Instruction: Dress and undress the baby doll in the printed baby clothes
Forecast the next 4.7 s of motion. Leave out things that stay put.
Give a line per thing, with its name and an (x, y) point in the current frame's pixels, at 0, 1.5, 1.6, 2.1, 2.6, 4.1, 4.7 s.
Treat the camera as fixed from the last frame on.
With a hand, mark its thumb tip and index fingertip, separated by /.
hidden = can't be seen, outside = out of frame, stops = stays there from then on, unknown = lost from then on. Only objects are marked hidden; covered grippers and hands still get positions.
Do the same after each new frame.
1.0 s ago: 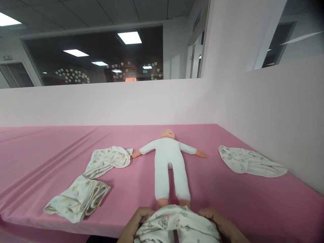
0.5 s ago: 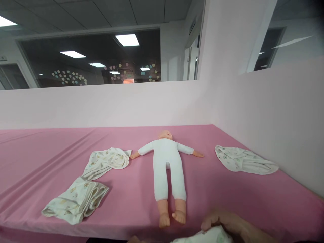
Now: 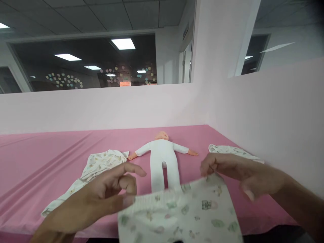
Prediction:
green-printed baby pants: (180, 216) (177, 163) (179, 167) (184, 167) (192, 184) (193, 187) (193, 197)
left hand: (134, 201)/(141, 183) (174, 93)/(176, 82) (183, 96)/(185, 84) (193, 97)/(199, 86) (202, 102)/(209, 92) (181, 134)/(174, 139) (183, 154)/(181, 144)
right hand: (242, 205)/(206, 181) (193, 99)/(192, 96) (190, 99)/(190, 96) (198, 105)/(191, 97) (199, 108)/(193, 103) (205, 129)/(193, 130) (200, 147)/(175, 144)

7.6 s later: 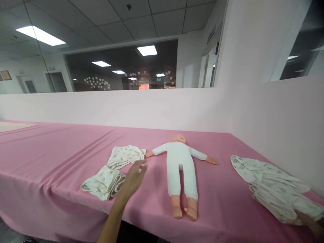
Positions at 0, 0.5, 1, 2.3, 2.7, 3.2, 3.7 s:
printed baby shirt: (124, 155) (124, 155) (150, 139) outside outside (179, 229) (154, 166)
left hand: (145, 163)/(147, 161) (138, 145)/(135, 146) (148, 117)/(149, 117) unknown

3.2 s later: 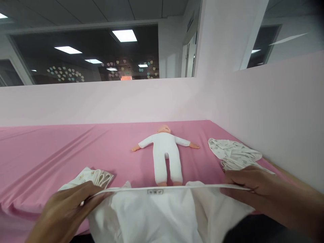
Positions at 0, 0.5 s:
printed baby shirt: (162, 215) (138, 159)
left hand: (97, 195)/(98, 197) (117, 137)/(107, 141)

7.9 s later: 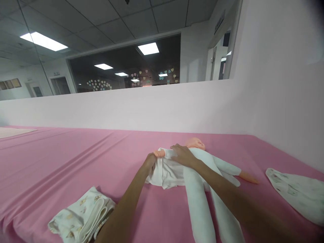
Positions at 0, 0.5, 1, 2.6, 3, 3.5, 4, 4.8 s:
printed baby shirt: (166, 173) (166, 175) (165, 175) (159, 174) (168, 164) (167, 163) stops
baby doll in white bodysuit: (202, 169) (203, 168) (202, 168) (202, 169) (204, 170) (203, 171) (201, 170) (197, 164)
left hand: (161, 155)/(162, 156) (166, 157)/(168, 158) (157, 156)/(157, 156) (178, 167)/(180, 162) (183, 187)/(184, 182) (152, 163)/(151, 160) (143, 153)/(143, 151) (223, 164)/(222, 157)
right hand: (173, 157)/(170, 149) (168, 153)/(168, 151) (169, 155)/(167, 151) (177, 158)/(173, 156) (185, 149)/(181, 151) (187, 149)/(183, 150) (206, 156)/(202, 157) (233, 168)/(228, 168)

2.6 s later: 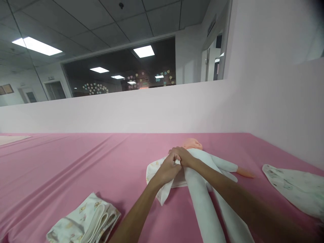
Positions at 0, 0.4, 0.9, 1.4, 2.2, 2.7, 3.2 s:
printed baby shirt: (159, 175) (167, 166) (167, 164) (168, 162) (168, 162) (190, 164) (215, 166)
baby doll in white bodysuit: (201, 169) (203, 169) (203, 170) (201, 170) (196, 164) (195, 164) (191, 166)
left hand: (178, 168)/(180, 162) (184, 187)/(184, 182) (152, 165)/(151, 162) (143, 155)/(143, 154) (221, 162)/(220, 156) (215, 152)/(214, 148) (210, 154)/(211, 151)
right hand: (177, 159)/(172, 157) (184, 150)/(180, 152) (186, 149)/(182, 150) (204, 156)/(201, 157) (231, 166)/(226, 167) unknown

